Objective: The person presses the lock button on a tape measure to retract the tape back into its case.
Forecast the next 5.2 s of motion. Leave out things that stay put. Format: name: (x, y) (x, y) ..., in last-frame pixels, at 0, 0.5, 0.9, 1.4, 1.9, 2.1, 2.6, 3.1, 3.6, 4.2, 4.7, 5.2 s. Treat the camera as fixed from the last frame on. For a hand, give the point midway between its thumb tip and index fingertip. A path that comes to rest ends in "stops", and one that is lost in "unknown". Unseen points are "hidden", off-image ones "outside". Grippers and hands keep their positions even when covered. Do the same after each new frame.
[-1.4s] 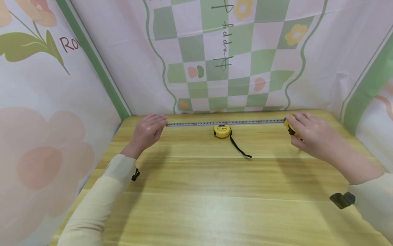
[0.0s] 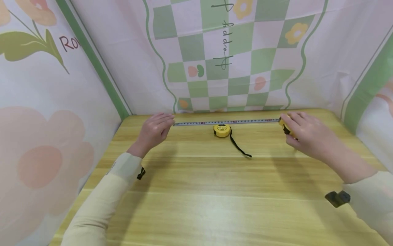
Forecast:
yellow tape measure with black strap: (287, 126) (286, 127) (284, 127) (283, 127) (281, 128) (281, 128) (278, 129) (274, 128) (271, 128) (266, 128) (264, 129) (262, 130)
left hand: (182, 123) (184, 122) (185, 122) (186, 122) (190, 122) (190, 122) (195, 122) (198, 122) (201, 122) (204, 122) (207, 122) (209, 122)
right hand: (291, 125) (290, 126) (289, 126) (287, 127) (285, 127) (285, 128) (282, 129) (280, 129) (276, 128) (272, 129) (270, 129) (267, 129)

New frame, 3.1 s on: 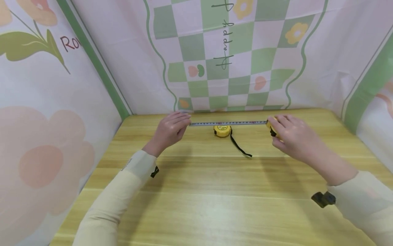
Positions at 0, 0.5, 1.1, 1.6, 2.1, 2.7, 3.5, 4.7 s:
yellow tape measure with black strap: (274, 128) (271, 128) (267, 128) (264, 128) (262, 129) (260, 128) (257, 129) (251, 131)
left hand: (198, 122) (202, 121) (205, 122) (207, 122) (210, 122) (212, 122) (215, 122) (224, 124)
right hand: (280, 128) (276, 128) (272, 128) (270, 129) (268, 129) (265, 128) (263, 128) (256, 129)

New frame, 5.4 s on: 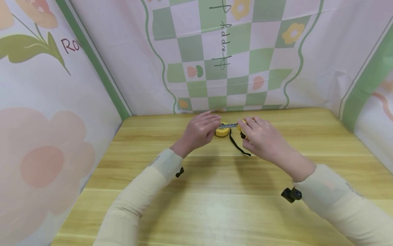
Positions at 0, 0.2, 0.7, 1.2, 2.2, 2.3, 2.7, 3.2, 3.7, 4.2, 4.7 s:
yellow tape measure with black strap: (244, 130) (244, 130) (241, 130) (238, 131) (236, 131) (236, 131) (235, 132) (233, 135) (232, 139) (233, 139) (228, 141)
left hand: (227, 124) (228, 124) (232, 124) (232, 125) (235, 126) (235, 126) (237, 129) (238, 135) (237, 136) (233, 139) (230, 140)
right hand: (250, 129) (249, 129) (247, 131) (244, 132) (241, 132) (241, 132) (240, 132) (238, 135) (234, 138) (235, 133) (238, 133)

